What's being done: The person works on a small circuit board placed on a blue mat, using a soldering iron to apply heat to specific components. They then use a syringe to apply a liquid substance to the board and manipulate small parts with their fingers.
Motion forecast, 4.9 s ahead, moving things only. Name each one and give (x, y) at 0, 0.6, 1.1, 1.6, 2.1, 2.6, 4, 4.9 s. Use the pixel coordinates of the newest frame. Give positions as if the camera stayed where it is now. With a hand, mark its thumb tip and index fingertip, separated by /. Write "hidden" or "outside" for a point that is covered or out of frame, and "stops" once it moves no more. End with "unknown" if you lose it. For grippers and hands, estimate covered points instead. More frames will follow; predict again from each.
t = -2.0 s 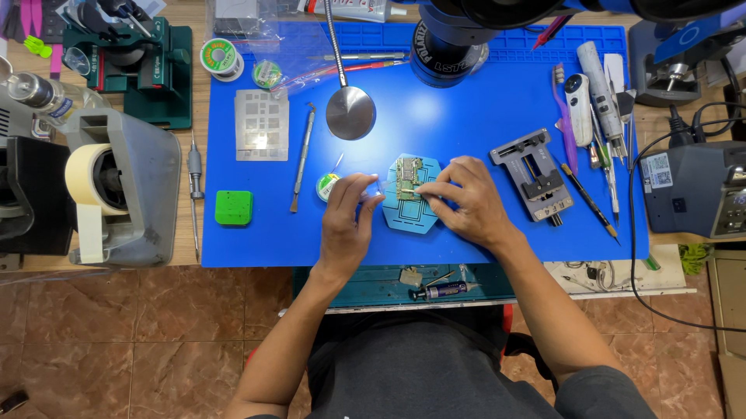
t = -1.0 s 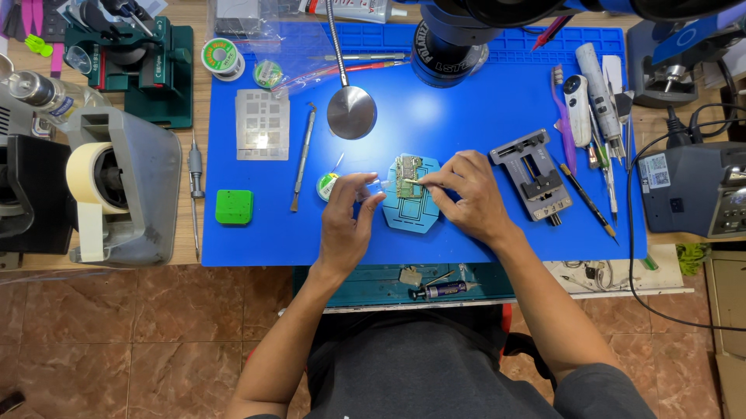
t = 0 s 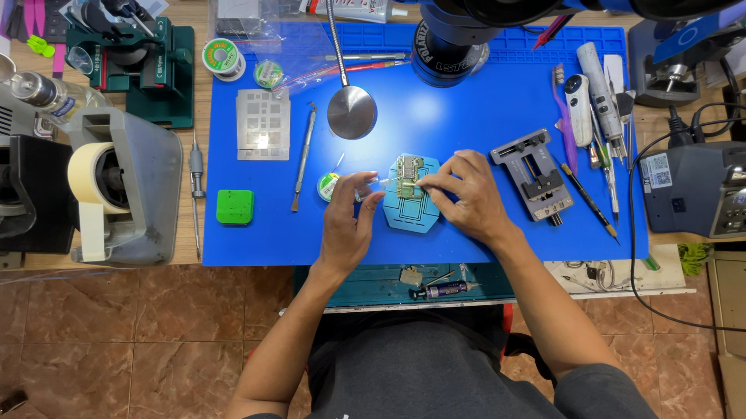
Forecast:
cotton swab: (417, 184) (417, 185) (420, 180) (420, 187) (419, 185) (420, 182) (421, 182) (437, 198)
right hand: (428, 182)/(422, 184) (427, 184)/(422, 186) (434, 178)/(426, 182) (429, 185)/(425, 188) (431, 185)/(422, 187) (442, 185)/(428, 182) (440, 186)/(427, 184) (452, 200)/(442, 198)

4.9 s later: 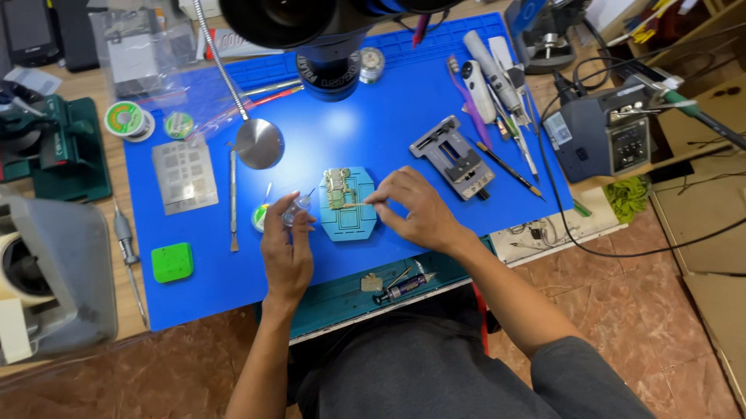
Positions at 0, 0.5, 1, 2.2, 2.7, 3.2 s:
cotton swab: (362, 204) (386, 179) (370, 180) (347, 192) stops
small clear needle-tip bottle: (295, 211) (299, 211) (299, 213) (314, 207) (317, 208) (304, 212)
left hand: (294, 214)/(293, 192) (303, 215)/(294, 194) (301, 215)/(292, 196) (318, 212)/(315, 195) (318, 213)/(317, 198) (311, 213)/(305, 194)
right hand: (377, 202)/(367, 202) (396, 189)/(387, 177) (381, 190)/(372, 177) (355, 190)/(351, 188) (355, 190)/(352, 188) (358, 195)/(353, 196)

